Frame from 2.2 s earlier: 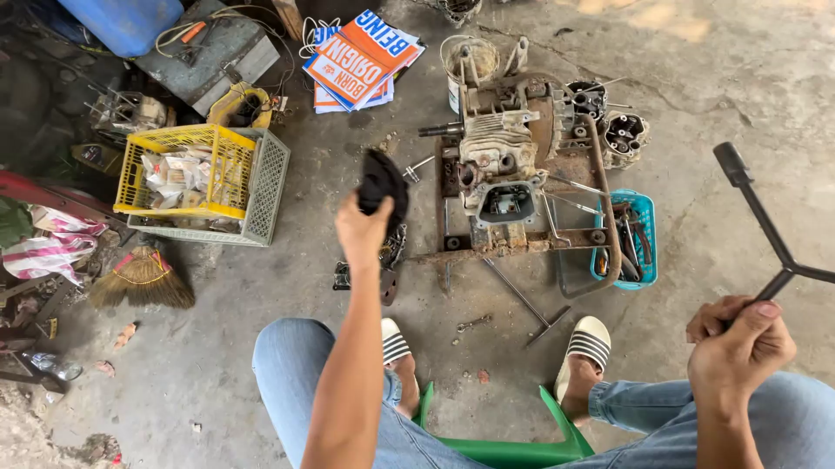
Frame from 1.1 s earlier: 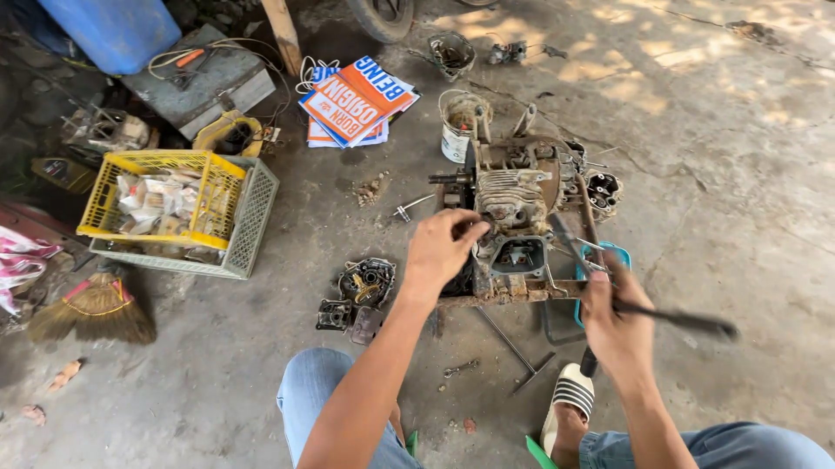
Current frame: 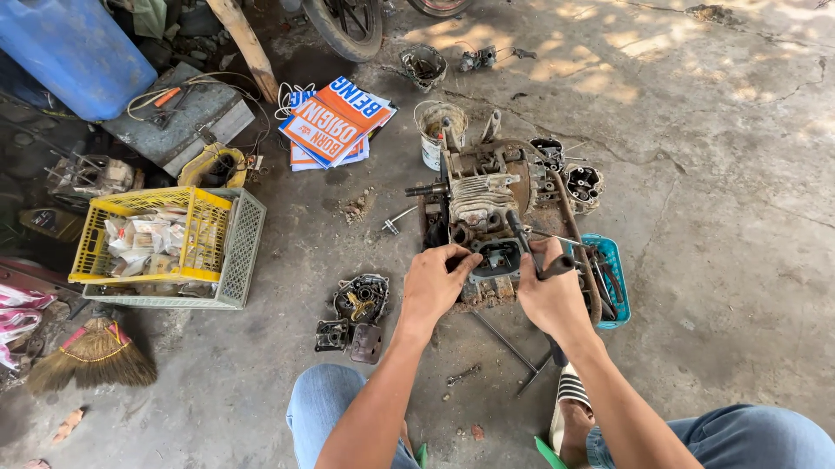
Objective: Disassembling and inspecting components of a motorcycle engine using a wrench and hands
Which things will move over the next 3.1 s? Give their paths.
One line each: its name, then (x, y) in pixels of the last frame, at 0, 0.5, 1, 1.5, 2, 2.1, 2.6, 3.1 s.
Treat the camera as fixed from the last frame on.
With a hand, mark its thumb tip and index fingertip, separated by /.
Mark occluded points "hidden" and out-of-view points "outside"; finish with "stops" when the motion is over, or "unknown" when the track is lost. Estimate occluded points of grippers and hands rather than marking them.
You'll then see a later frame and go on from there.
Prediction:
black rag: (436, 234) (436, 234) (436, 234) (436, 234) (436, 234) (436, 234) (425, 249) (417, 263)
Y-shaped socket wrench: (538, 271) (557, 271) (660, 314) (608, 267) (561, 249) stops
engine on rusty frame: (491, 215) (490, 217) (479, 224) (483, 219) (472, 215) stops
left hand: (474, 254)/(472, 261) (457, 239)/(459, 233) (473, 251)/(466, 236) (483, 253)/(477, 229) (406, 265)/(391, 245) (420, 266)/(397, 239) (407, 263)/(395, 260) (398, 271)/(384, 268)
right hand: (525, 256)/(527, 250) (536, 258)/(532, 254) (638, 286)/(629, 279) (587, 276)/(596, 254) (563, 257)/(545, 228) (562, 264)/(545, 228) (572, 250)/(582, 220) (568, 292)/(572, 289)

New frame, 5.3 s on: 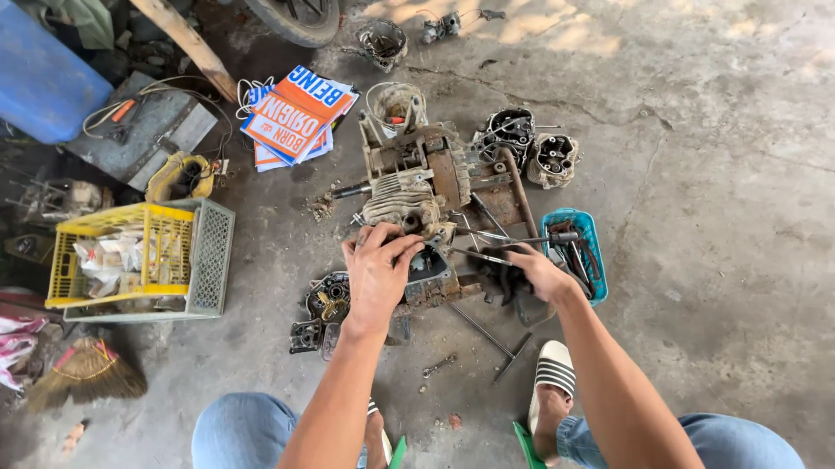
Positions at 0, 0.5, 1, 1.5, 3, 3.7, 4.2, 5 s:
black rag: (509, 276) (466, 249) (475, 244) (470, 224) (466, 257) (466, 258) (472, 265) (462, 247)
right hand: (505, 251)/(503, 251) (452, 252)/(456, 238) (472, 252)/(466, 235) (472, 240)/(469, 225) (453, 256)/(456, 252) (460, 257)/(459, 248) (469, 262)/(466, 248) (457, 248)/(452, 243)

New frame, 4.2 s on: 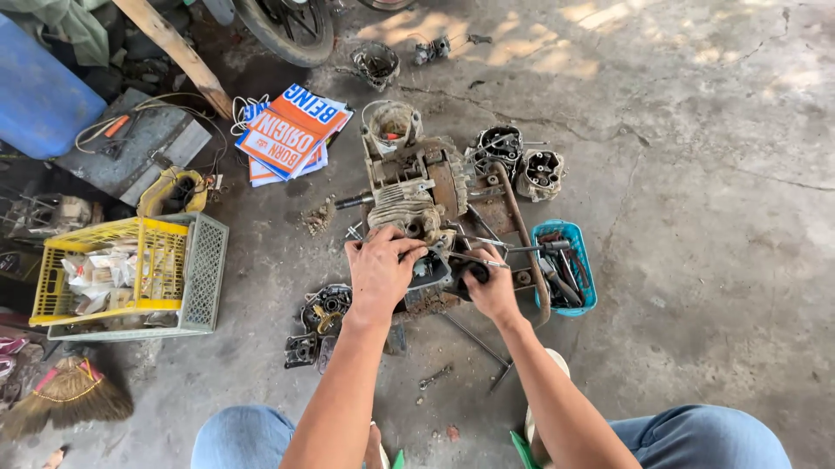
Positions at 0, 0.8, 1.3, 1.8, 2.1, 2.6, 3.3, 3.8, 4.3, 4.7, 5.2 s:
black rag: (470, 272) (460, 258) (539, 279) (521, 237) (453, 262) (463, 249) (492, 251) (421, 233) (411, 237) (428, 210) (451, 211)
engine on rusty frame: (412, 212) (413, 211) (410, 218) (409, 224) (406, 222) (402, 215) (409, 216) (396, 226) stops
left hand: (425, 245)/(424, 246) (429, 247)/(428, 248) (428, 249)/(427, 248) (430, 248)/(429, 247) (432, 247)/(430, 246) (432, 243)/(431, 243) (438, 243)/(437, 239) (394, 265)/(382, 256) (399, 261)/(364, 242) (394, 261)/(367, 234) (394, 264)/(371, 232)
right hand: (466, 271)/(463, 257) (453, 258)/(448, 254) (534, 280)/(557, 260) (520, 261)/(519, 219) (461, 285)/(449, 257) (486, 284)/(464, 255) (516, 269)/(488, 231) (457, 233)/(430, 241) (439, 240)/(422, 238) (459, 216)/(427, 209) (470, 206)/(441, 198)

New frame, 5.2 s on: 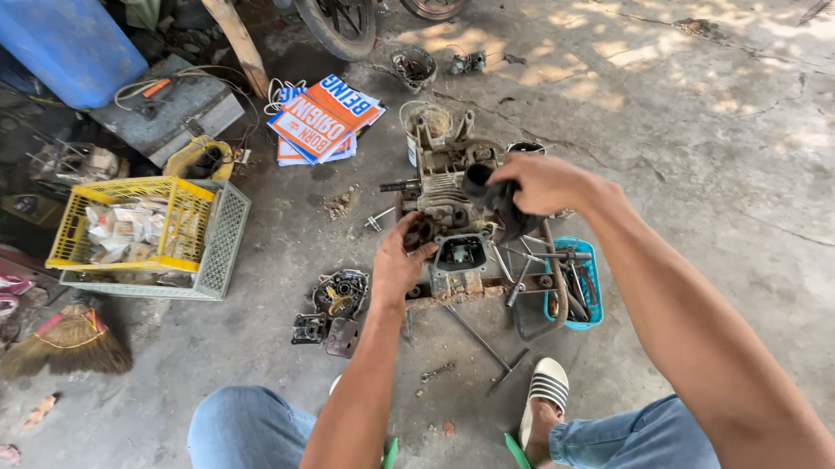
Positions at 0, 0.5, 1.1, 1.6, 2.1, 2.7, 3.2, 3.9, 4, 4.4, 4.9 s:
black rag: (500, 202) (439, 209) (454, 229) (481, 216) (440, 207) (415, 200) (487, 128) (514, 206) (513, 205) (509, 248) (485, 234)
left hand: (436, 247)/(416, 214) (432, 244)/(415, 212) (435, 246)/(412, 213) (438, 242)/(418, 210) (440, 241)/(413, 211) (440, 245)/(421, 235) stops
right hand: (521, 199)/(491, 189) (484, 209)/(451, 214) (481, 217)/(461, 222) (505, 215)/(485, 191) (477, 206)/(449, 171) (449, 190)/(424, 169) (502, 111)/(514, 101) (504, 195)/(506, 189) (508, 210)/(494, 189) (501, 235)/(491, 228) (504, 233)/(488, 236)

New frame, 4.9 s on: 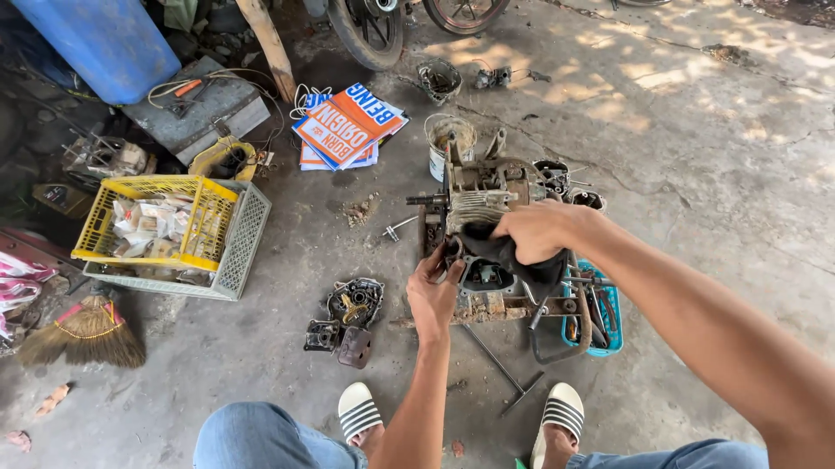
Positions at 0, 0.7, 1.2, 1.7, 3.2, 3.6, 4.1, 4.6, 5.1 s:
black rag: (511, 255) (474, 190) (521, 192) (563, 213) (557, 219) (491, 192) (573, 177) (467, 185) (513, 189)
right hand: (532, 256)/(514, 257) (475, 201)/(481, 194) (512, 193)/(513, 160) (573, 222)/(562, 216) (544, 204)/(548, 198) (483, 185)/(494, 192) (583, 120)/(560, 149) (463, 183)/(479, 193) (456, 200)/(466, 198)

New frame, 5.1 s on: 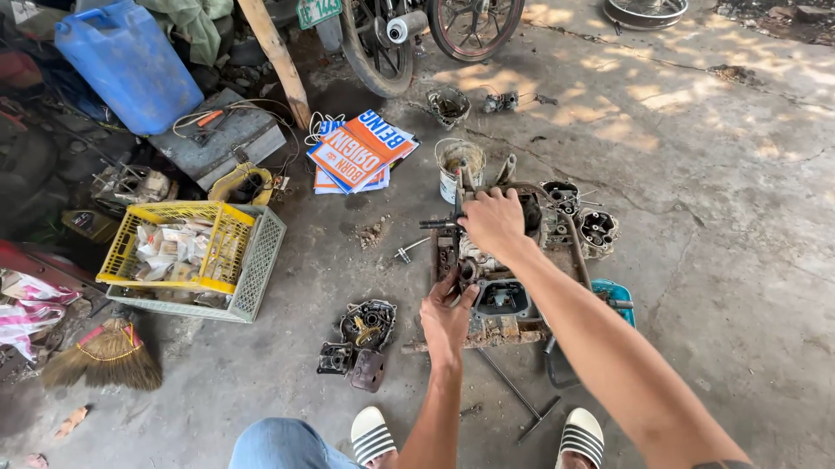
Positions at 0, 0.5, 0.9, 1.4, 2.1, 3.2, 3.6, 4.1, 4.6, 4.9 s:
black rag: (522, 208) (561, 155) (475, 213) (549, 189) (456, 254) (495, 237) (591, 266) (528, 260) (576, 258) (533, 260)
right hand: (465, 219)/(474, 217) (554, 107)/(564, 110) (465, 219)/(469, 222) (498, 187)/(507, 188) (458, 255)/(451, 244) (520, 249)/(514, 243) (602, 260)/(594, 258) (521, 253)/(530, 270) (555, 236)/(570, 252) (528, 254)/(538, 274)

